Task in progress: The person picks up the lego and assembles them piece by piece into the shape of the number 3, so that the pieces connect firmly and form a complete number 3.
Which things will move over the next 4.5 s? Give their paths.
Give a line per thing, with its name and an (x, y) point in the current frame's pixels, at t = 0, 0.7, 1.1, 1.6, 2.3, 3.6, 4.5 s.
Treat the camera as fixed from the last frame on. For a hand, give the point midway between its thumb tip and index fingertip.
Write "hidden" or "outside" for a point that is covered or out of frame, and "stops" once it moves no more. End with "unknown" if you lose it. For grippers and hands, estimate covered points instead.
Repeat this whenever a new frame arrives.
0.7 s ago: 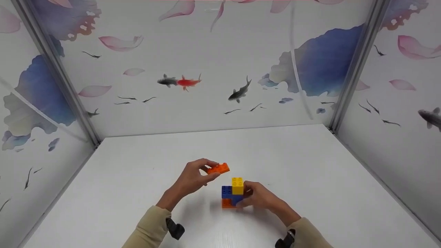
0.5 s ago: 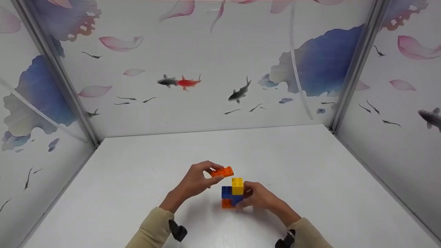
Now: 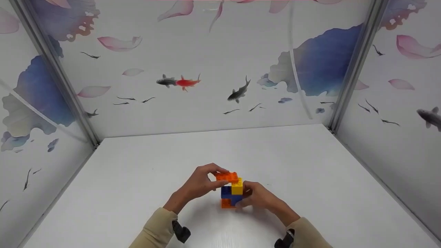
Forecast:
flat orange lego brick: (227, 177) (231, 178) (232, 179) (231, 179) (232, 180) (225, 163) (225, 143)
yellow, blue and orange lego stack: (234, 194) (233, 195) (234, 196) (233, 196) (233, 196) (230, 182) (229, 162)
left hand: (232, 178) (235, 180) (235, 180) (235, 181) (236, 182) (219, 158) (224, 165)
right hand: (239, 199) (238, 198) (238, 198) (238, 198) (238, 197) (236, 184) (236, 163)

